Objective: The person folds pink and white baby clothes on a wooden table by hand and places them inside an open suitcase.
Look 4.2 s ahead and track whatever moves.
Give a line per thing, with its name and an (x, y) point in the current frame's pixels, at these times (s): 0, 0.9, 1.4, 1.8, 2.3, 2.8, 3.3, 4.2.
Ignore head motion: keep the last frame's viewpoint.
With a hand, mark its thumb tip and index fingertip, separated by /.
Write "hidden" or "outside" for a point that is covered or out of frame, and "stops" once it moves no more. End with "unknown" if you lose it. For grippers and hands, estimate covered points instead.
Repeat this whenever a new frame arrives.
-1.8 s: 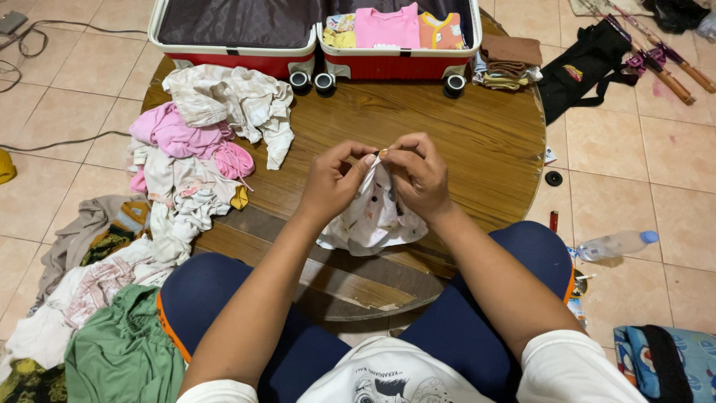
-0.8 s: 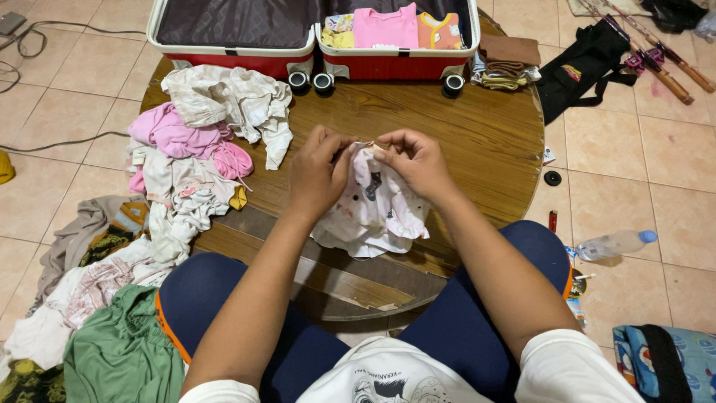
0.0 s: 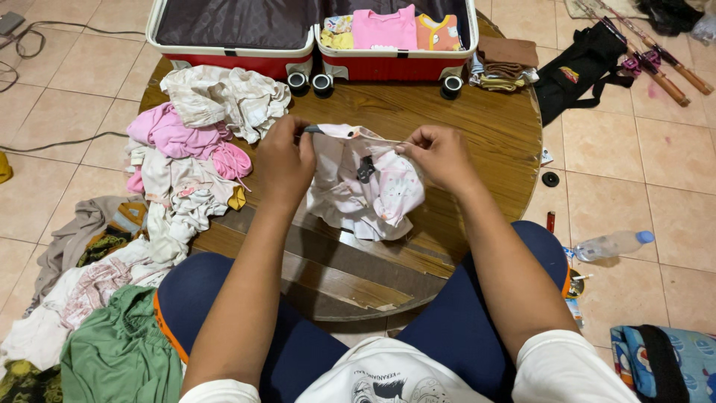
pale pink baby shirt with cat print: (360, 182) (360, 178) (349, 191) (348, 197) (349, 193) (357, 194) (354, 185) (362, 207)
left hand: (307, 132)/(304, 126) (305, 124)/(314, 128) (337, 139)/(340, 142) (343, 140)/(341, 137) (317, 139)/(320, 138) (339, 162)/(330, 147) (336, 143)/(338, 151) (357, 155)/(366, 157)
right hand: (399, 149)/(408, 147) (417, 132)/(412, 137) (370, 154)/(389, 146) (360, 171)/(373, 163) (386, 173)/(378, 149) (402, 129)/(401, 124) (389, 142)/(387, 135) (367, 164)/(365, 148)

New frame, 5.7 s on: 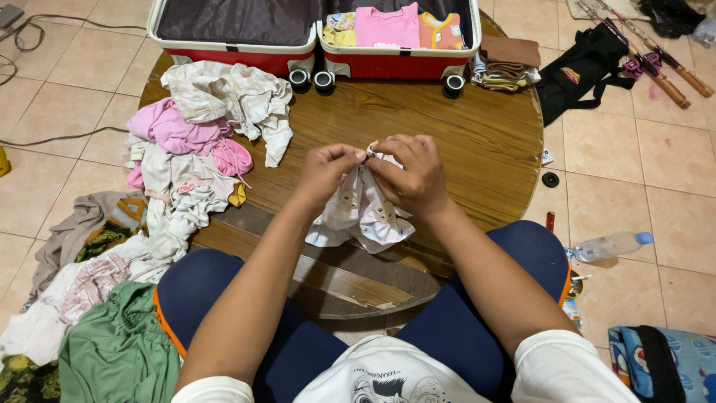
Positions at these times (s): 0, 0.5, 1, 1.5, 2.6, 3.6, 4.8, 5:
pale pink baby shirt with cat print: (360, 208) (356, 206) (351, 195) (350, 191) (353, 207) (354, 205) (359, 219) (361, 220)
left hand: (360, 156)/(364, 159) (352, 142)/(358, 137) (312, 140)/(308, 135) (299, 132)/(301, 125) (349, 149)/(355, 144) (342, 153)/(341, 160) (354, 155)/(354, 162) (360, 163)/(356, 165)
right hand: (371, 167)/(371, 160) (361, 182)/(371, 165) (388, 143)/(386, 139) (380, 162)/(383, 156) (366, 162)/(372, 153) (388, 148)/(388, 145) (364, 170)/(368, 163) (366, 171)/(368, 165)

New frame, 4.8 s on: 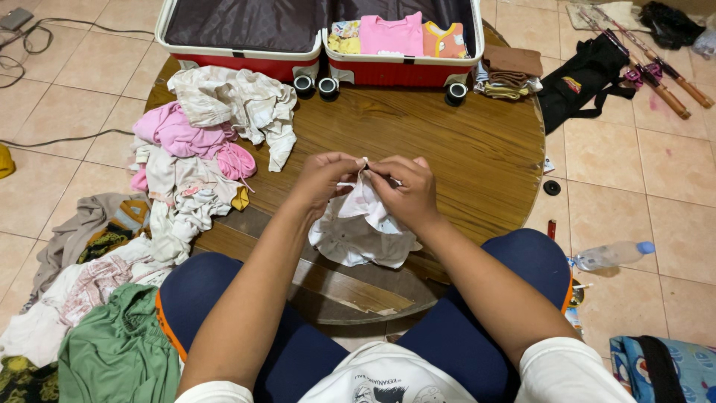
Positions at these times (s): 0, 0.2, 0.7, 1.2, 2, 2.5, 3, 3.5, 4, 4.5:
pale pink baby shirt with cat print: (362, 224) (364, 225) (366, 228) (365, 223) (351, 210) (361, 169) (349, 147) (376, 157) (383, 131) (367, 179)
left hand: (358, 161)/(358, 167) (364, 169)/(360, 171) (370, 176)/(372, 172) (375, 173)/(374, 163) (313, 158)/(315, 142) (284, 134)/(278, 133) (265, 125)/(258, 121) (268, 134)/(272, 125) (265, 129)/(274, 116) (295, 209)/(287, 195)
right hand: (369, 175)/(372, 169) (370, 177)/(372, 171) (380, 176)/(382, 174) (379, 165)/(385, 150) (402, 164)/(389, 135) (429, 127)/(426, 130) (454, 133)/(444, 124) (496, 114)/(497, 106) (504, 123)/(509, 108) (454, 196)/(456, 180)

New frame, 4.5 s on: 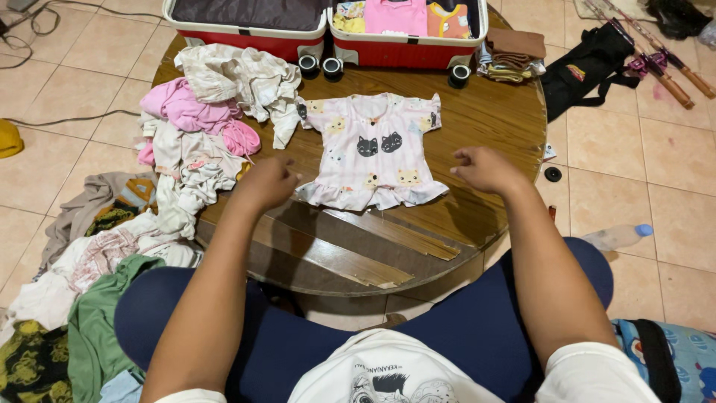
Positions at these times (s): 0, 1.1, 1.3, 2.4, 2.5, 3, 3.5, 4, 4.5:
pale pink baby shirt with cat print: (371, 151) (362, 132) (362, 133) (365, 149) (365, 159) (389, 158) (393, 150) (381, 183) (374, 169)
left hand: (299, 178)/(291, 165) (346, 194)/(352, 174) (348, 186)/(352, 174) (336, 186)/(330, 189) (351, 196)/(341, 205) (326, 191)/(333, 171) (328, 171)/(331, 165) (311, 115)/(314, 112) (315, 154)/(302, 147)
right hand: (457, 172)/(460, 157) (386, 181)/(378, 166) (383, 173)/(385, 169) (407, 190)/(397, 182) (422, 188)/(409, 183) (370, 224)/(383, 207) (424, 192)/(421, 188) (455, 153)/(443, 146) (431, 148)/(453, 159)

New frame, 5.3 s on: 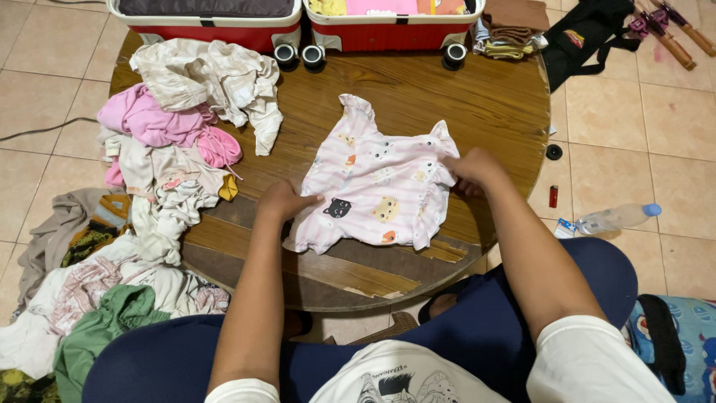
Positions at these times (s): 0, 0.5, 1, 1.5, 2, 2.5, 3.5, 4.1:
pale pink baby shirt with cat print: (376, 184) (377, 173) (374, 178) (363, 160) (376, 173) (385, 155) (403, 92) (382, 129)
left hand: (322, 203)/(293, 204) (311, 194)/(307, 191) (313, 200)/(299, 197) (288, 168)/(296, 170) (308, 149)/(318, 150) (309, 139)/(308, 125) (320, 43)/(330, 43) (329, 189)/(323, 192)
right hand: (439, 161)/(458, 180) (447, 164)/(446, 165) (425, 192)/(447, 204) (436, 163)/(434, 170) (436, 160)/(442, 146) (469, 151)/(468, 100) (525, 26)/(508, 29) (451, 171)/(448, 165)

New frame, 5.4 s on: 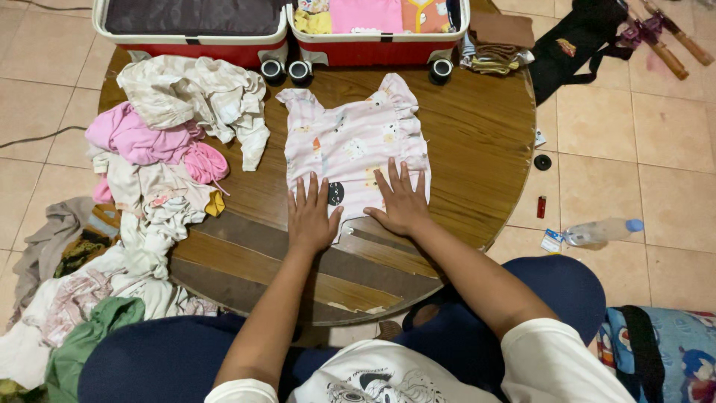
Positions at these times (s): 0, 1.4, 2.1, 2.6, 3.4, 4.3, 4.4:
pale pink baby shirt with cat print: (356, 154) (367, 177) (363, 171) stops
left hand: (341, 208)/(324, 178) (329, 237)/(325, 231) (313, 181)/(301, 171) (309, 212)/(309, 199) (308, 222)/(313, 203) (311, 214)/(303, 191) (311, 214)/(302, 191)
right hand: (364, 211)/(378, 170) (420, 222)/(413, 215) (411, 184)/(408, 169) (417, 175)/(420, 164) (410, 178)/(429, 165) (357, 218)/(369, 182) (374, 208)/(388, 174)

